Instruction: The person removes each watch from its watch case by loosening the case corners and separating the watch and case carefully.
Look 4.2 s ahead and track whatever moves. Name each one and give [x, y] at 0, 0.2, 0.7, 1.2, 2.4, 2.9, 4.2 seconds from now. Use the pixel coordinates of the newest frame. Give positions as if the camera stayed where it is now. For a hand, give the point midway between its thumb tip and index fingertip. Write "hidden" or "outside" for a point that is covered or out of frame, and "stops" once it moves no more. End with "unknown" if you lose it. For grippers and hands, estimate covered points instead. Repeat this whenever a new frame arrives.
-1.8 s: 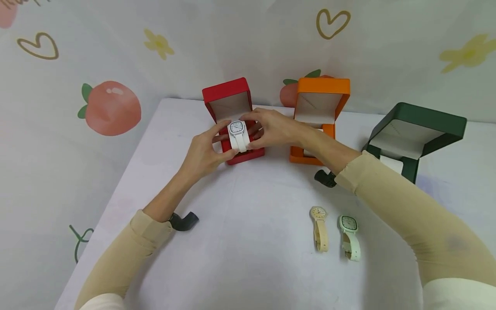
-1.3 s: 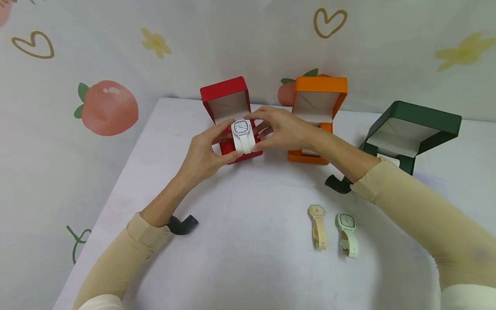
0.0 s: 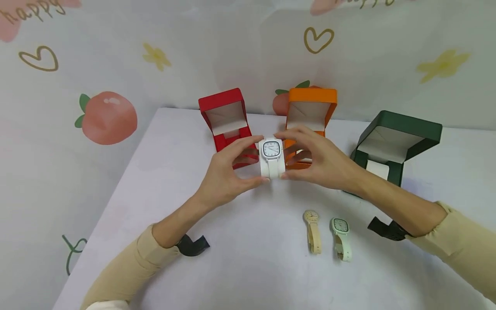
white square-faced watch: [271, 154] [281, 157] [292, 170] [300, 183] [305, 190] stops
white watch cushion: [272, 158] [281, 162] [291, 174] [298, 187] [297, 193] stops
left hand: [264, 160] [272, 163] [283, 174] [290, 187] [290, 194] stops
right hand: [277, 156] [285, 160] [294, 173] [296, 184] [295, 192] [300, 189] [304, 187]

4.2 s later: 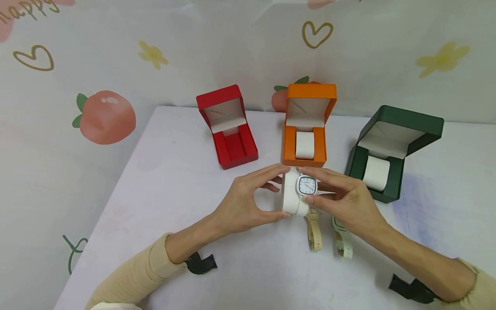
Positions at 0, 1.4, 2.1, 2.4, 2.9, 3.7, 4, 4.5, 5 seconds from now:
white square-faced watch: [307, 189] [308, 186] [307, 186] [307, 187] [307, 190] [301, 193] [296, 199] [293, 205] [291, 205]
white watch cushion: [293, 192] [290, 190] [289, 191] [289, 192] [288, 194] [279, 187] [273, 184] [265, 175] [253, 162]
left hand: [288, 193] [283, 191] [282, 192] [282, 193] [281, 194] [270, 187] [267, 184] [258, 175] [246, 164]
right hand: [303, 185] [305, 182] [305, 182] [305, 183] [307, 186] [302, 188] [297, 194] [294, 201] [290, 201]

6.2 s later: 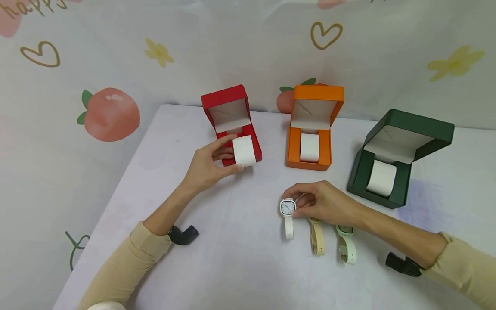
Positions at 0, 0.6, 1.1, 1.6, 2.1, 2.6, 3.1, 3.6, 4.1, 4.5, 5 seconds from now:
white watch cushion: [244, 151] [242, 148] [239, 146] stops
left hand: [237, 153] [236, 150] [232, 147] stops

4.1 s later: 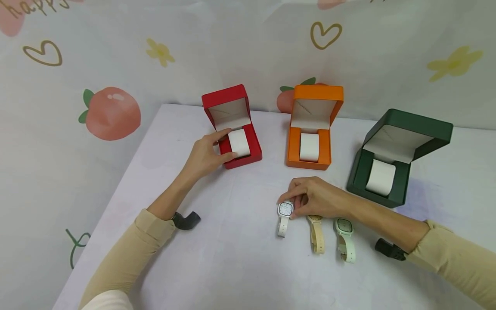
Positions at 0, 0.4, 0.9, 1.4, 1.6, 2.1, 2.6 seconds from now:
left hand: [231, 142] [231, 144] [232, 144] [232, 144] [232, 144] [234, 145] [236, 153]

